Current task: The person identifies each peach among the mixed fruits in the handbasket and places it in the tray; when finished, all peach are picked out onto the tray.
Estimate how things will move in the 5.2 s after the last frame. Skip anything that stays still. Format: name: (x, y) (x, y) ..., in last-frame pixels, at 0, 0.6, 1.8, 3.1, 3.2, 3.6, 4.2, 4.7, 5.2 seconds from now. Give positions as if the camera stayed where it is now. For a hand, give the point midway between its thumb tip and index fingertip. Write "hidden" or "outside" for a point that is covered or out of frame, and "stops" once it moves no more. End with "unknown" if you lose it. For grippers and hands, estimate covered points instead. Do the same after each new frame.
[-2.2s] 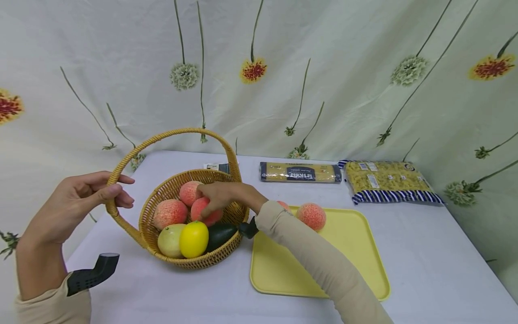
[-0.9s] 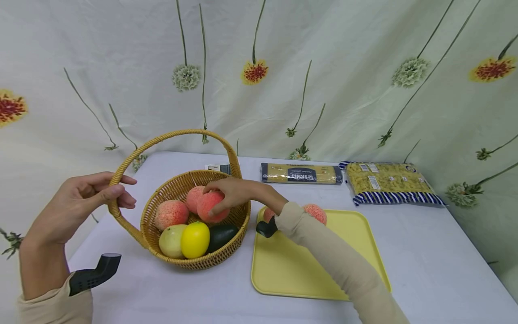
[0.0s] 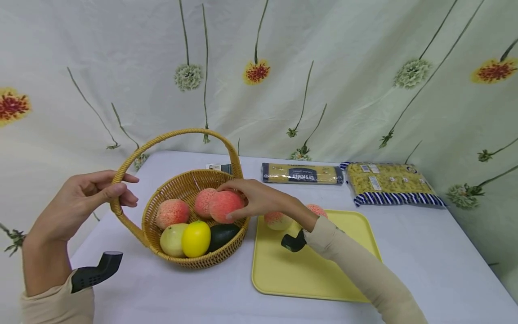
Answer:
pink peach: (226, 206) (247, 208) (299, 205) (344, 209) (346, 210) (346, 216) (347, 220) stops
right hand: (212, 204) (233, 206) (287, 202) (335, 205) (335, 206) (334, 213) (335, 215) stops

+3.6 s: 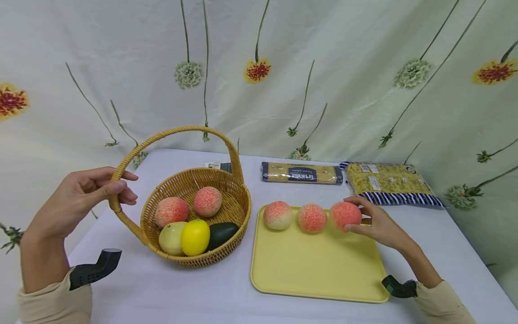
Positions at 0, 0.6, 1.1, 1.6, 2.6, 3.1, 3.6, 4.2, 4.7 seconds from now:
right hand: (333, 212) (335, 215) (334, 216) (333, 217) (329, 220) (330, 220) (330, 217) (328, 206) (312, 200)

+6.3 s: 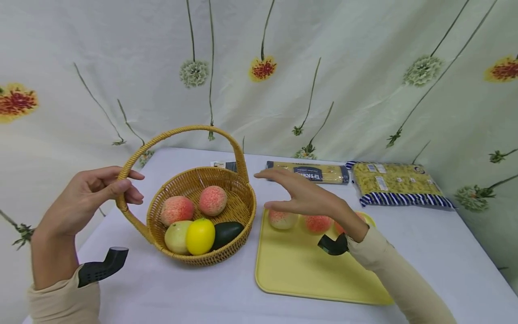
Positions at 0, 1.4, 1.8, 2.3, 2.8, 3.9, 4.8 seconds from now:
right hand: (249, 191) (185, 185) (183, 183) (183, 185) (184, 187) (195, 200) (195, 201)

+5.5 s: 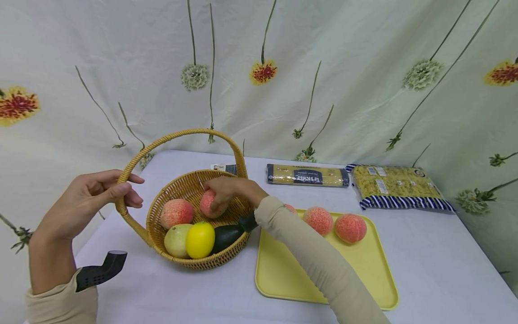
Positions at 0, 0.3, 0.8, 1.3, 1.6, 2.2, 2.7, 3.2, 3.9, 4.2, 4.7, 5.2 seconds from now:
pink peach: (213, 203) (212, 202) (211, 202) (206, 199) (208, 197) (217, 193) (221, 193) (229, 193) (242, 198) (249, 205) (264, 217) (278, 229)
right hand: (198, 200) (197, 197) (196, 199) (195, 197) (197, 195) (205, 192) (209, 190) (213, 190) (229, 194) (237, 200) (251, 213) (265, 224)

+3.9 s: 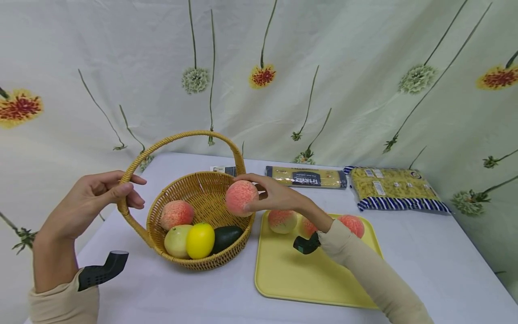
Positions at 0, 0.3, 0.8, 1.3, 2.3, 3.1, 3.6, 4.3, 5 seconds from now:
pink peach: (242, 198) (249, 206) (263, 217) (277, 229) (276, 254) (278, 260) stops
right hand: (229, 195) (236, 201) (251, 213) (264, 225) (266, 249) (266, 256) (265, 259) (265, 249) (246, 218)

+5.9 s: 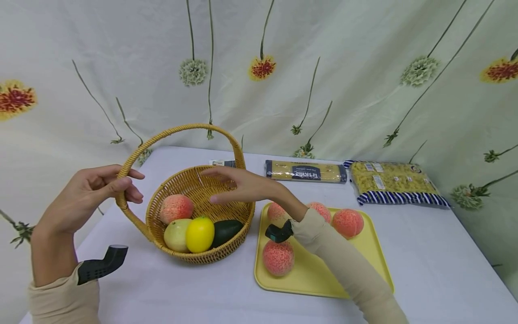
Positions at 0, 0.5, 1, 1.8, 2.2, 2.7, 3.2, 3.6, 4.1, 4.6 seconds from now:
right hand: (198, 186) (185, 183) (173, 180) (166, 173) (162, 176) (165, 180) (164, 188) (161, 196) (167, 201) (168, 202)

